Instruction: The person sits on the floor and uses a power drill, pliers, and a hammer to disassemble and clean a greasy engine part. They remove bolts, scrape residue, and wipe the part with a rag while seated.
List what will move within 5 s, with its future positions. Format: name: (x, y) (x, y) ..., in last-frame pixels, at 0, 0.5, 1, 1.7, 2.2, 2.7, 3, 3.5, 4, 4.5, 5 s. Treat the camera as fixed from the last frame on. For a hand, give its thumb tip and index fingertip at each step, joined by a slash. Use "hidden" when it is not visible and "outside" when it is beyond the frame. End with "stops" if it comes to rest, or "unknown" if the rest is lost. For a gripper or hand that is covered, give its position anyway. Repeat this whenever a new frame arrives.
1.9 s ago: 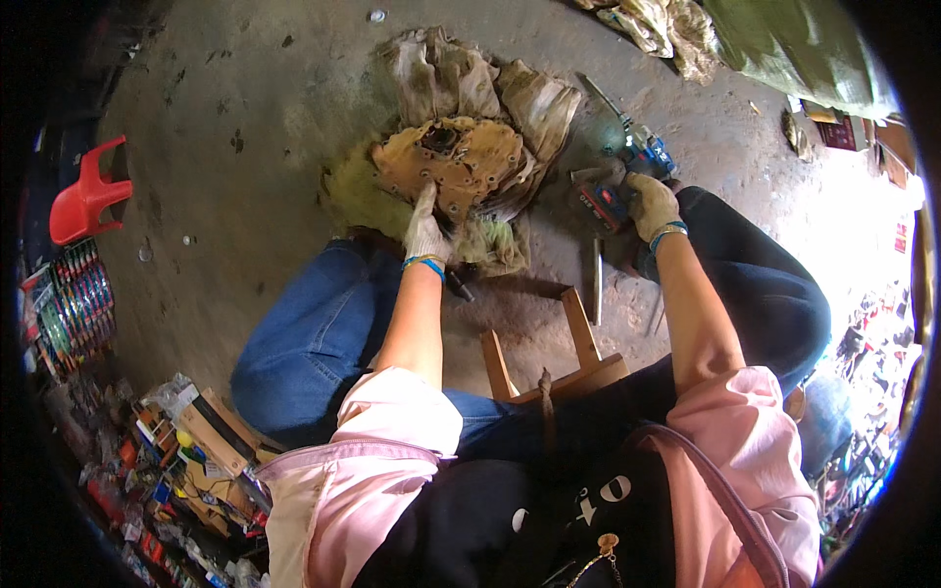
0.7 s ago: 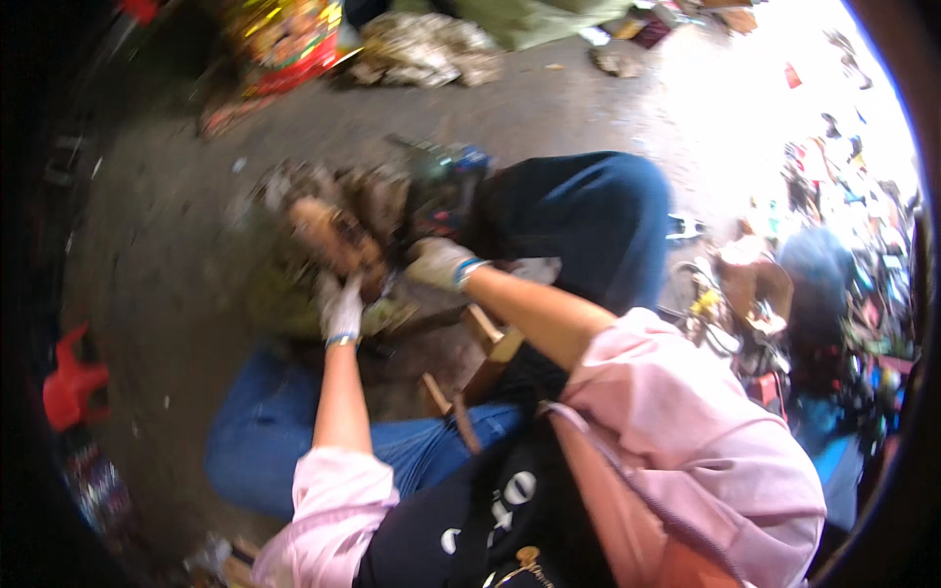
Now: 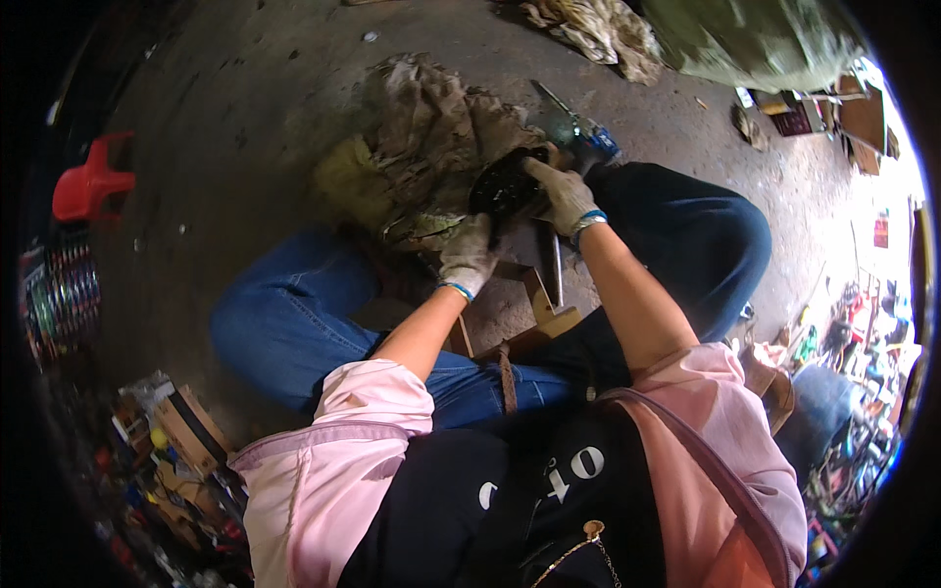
greasy metal engine cover: (512, 184) (511, 192) (550, 186) (542, 222) (528, 240) (530, 245) (530, 246) (524, 233) (488, 164) (479, 136) (434, 224)
thin gasket strip: hidden hidden (441, 182) (459, 174) (397, 139) (434, 128) (414, 106) (369, 214) (352, 179) (335, 185) hidden
left hand: (501, 239)/(484, 221) (471, 238)/(461, 236) (423, 203)/(434, 199) (430, 147)/(440, 147) (443, 176)/(446, 171) (458, 174)/(457, 166) (443, 150)/(449, 147) (423, 162)/(420, 156) (398, 195)/(439, 179) (327, 212)/(386, 176) (326, 264)/(302, 172)
right hand: (541, 211)/(527, 161) (526, 170)/(543, 168) (586, 171)/(594, 167) (566, 209)/(579, 191) (547, 232)/(564, 212) (549, 232)/(553, 207) (550, 233)/(553, 207) (532, 218)/(530, 195) (571, 174)/(560, 160) (586, 154)/(568, 138) (549, 176)/(515, 162)

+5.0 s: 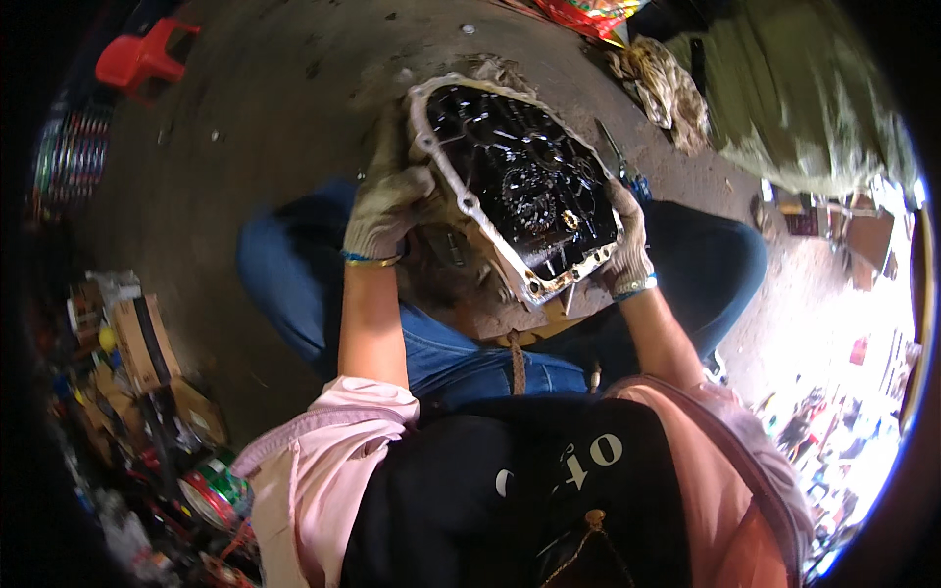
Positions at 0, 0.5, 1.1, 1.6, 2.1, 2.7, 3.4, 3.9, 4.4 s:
greasy metal engine cover: (515, 184) (494, 209) (494, 183) (462, 184) (474, 174) (472, 181) (471, 163) stops
left hand: (434, 170)/(416, 100) (383, 128)/(430, 142) (433, 213)/(459, 213) (413, 206)/(426, 208) (419, 196)/(437, 200) (427, 199)/(442, 201) (445, 169)/(451, 172) (424, 176)/(408, 145) (445, 189)/(437, 175)
right hand: (608, 183)/(581, 165) (595, 158)/(574, 150) (590, 168)/(578, 180) (533, 218)/(552, 217) (563, 188)/(546, 208) (555, 191)/(543, 203) (558, 214)/(559, 213) (621, 166)/(627, 155) (583, 194)/(585, 196)

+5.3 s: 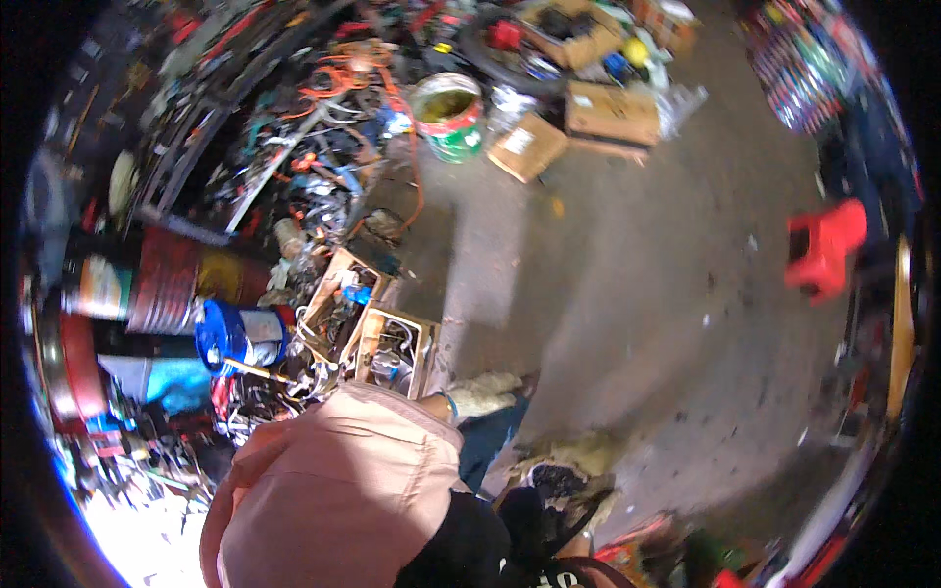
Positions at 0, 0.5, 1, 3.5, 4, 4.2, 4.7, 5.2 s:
green and yellow pliers: hidden hidden hidden (149, 222) (346, 392) (371, 435) (441, 486) (407, 464)
left hand: (508, 406)/(515, 392) (402, 270)/(396, 265) (376, 226)/(378, 236) (258, 214)/(257, 263) (335, 306)/(354, 350) (353, 362)/(373, 408) (454, 482)/(472, 496) (564, 488)/(574, 489)
right hand: (592, 487)/(595, 485) (571, 238)/(569, 241) (445, 33)/(443, 37) (145, 205)/(149, 215) (328, 338)/(350, 360) (362, 399)/(382, 401) (432, 497)/(445, 489) (400, 476)/(413, 471)

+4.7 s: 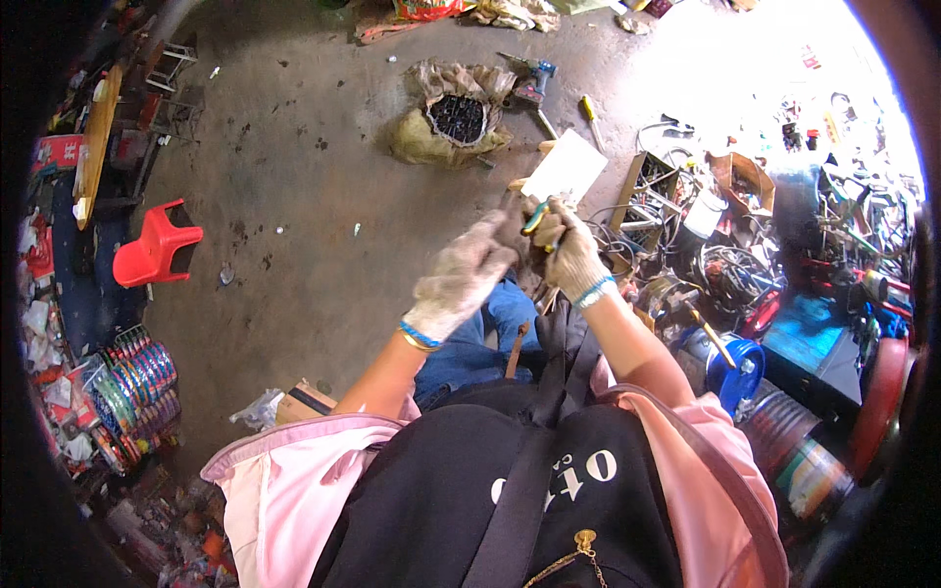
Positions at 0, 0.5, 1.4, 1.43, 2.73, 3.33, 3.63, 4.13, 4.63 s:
greasy metal engine cover: (457, 118) (457, 118) (457, 118) (457, 118) (460, 113) (468, 114) (472, 100) (477, 96) (483, 97)
green and yellow pliers: (544, 215) (586, 220) (529, 37) (524, 48) (513, 90) (517, 97) (512, 108) (511, 110) (521, 97)
left hand: (506, 259)/(498, 226) (412, 176)/(408, 161) (444, 118)/(441, 123) (448, 121)/(446, 127) (451, 114)/(428, 112) (446, 116)/(456, 115) (452, 96)/(460, 104) (470, 90)/(451, 102) (473, 100)/(471, 94)
right hand: (559, 203)/(542, 208) (600, 207)/(584, 208) (539, 38)/(528, 45) (525, 50)/(518, 61) (515, 102)/(512, 105) (517, 107)/(520, 111) (515, 116)/(514, 123) (511, 120)/(510, 123) (521, 106)/(523, 109)

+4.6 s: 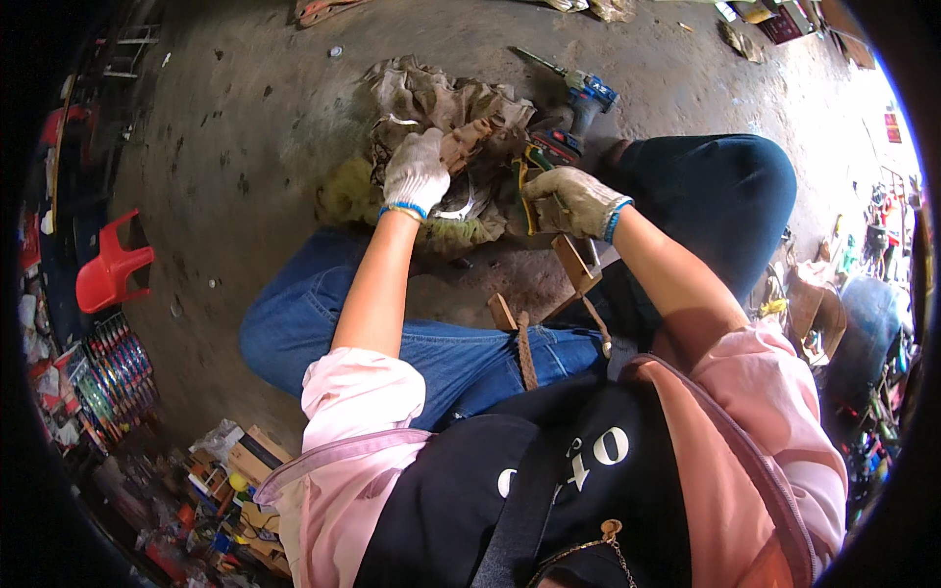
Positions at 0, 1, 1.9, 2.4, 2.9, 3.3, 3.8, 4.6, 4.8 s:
greasy metal engine cover: (459, 150) (459, 207) (454, 210) (450, 203) (435, 214) (427, 220) (417, 202) stops
blue cordless impact drill: (579, 112) (579, 112) (579, 112) (579, 112) (579, 112) (579, 112) (579, 112) (600, 128) (596, 124)
green and yellow pliers: (529, 169) (529, 221) (512, 221) (487, 216) (483, 248) (483, 269) (556, 208) (535, 203) (535, 203)
left hand: (435, 159)/(435, 142) (420, 240)/(427, 224) (420, 247)/(434, 229) (414, 228)/(416, 206) (382, 223)/(380, 221) (361, 233)/(353, 241) (318, 225)/(326, 222) (320, 184)/(330, 206) (329, 180)/(320, 191)
right hand: (526, 192)/(529, 196) (538, 196)/(519, 219) (525, 224)/(521, 242) (508, 208)/(504, 227) (498, 239)/(477, 260) (500, 268)/(483, 291) (566, 229)/(579, 218) (602, 145)/(593, 126) (595, 143)/(588, 127)

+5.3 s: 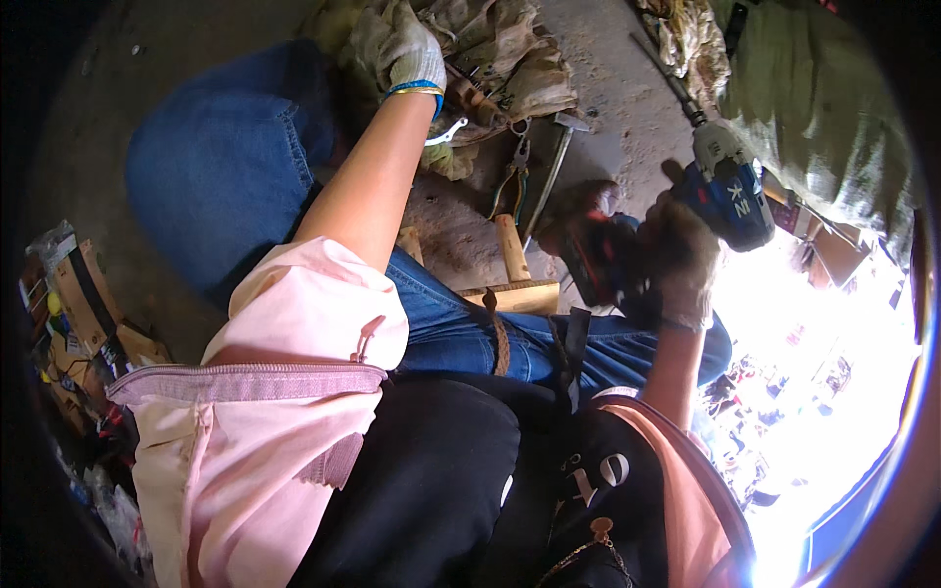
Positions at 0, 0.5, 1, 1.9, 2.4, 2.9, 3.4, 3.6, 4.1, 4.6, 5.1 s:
greasy metal engine cover: (463, 91) (468, 81) (480, 88) (481, 99) (475, 86) (475, 91) (478, 90) (478, 90) (482, 93) (483, 91) (449, 94)
blue cordless impact drill: (684, 218) (651, 256) (634, 242) (633, 214) (648, 200) (671, 206) (656, 206) (648, 203) (651, 206) (686, 194) (594, 118)
left hand: (382, 12)/(369, 15) (387, 10)/(383, 8) (415, 12)/(395, 12) (415, 10)/(406, 8) (408, 6)/(395, 4) (401, 6)/(388, 5) (394, 10)/(381, 7) (391, 8)/(379, 4) (406, 13)/(396, 7) (419, 36)/(402, 27) (385, 25)/(366, 20)
right hand: (656, 210)/(658, 191) (630, 294)/(621, 276) (620, 281)/(609, 264) (606, 246)/(623, 183) (618, 230)/(637, 194) (641, 229)/(639, 213) (630, 240)/(626, 210) (618, 241)/(626, 202) (622, 240)/(638, 205) (654, 221)/(651, 176) (593, 128)/(594, 99)

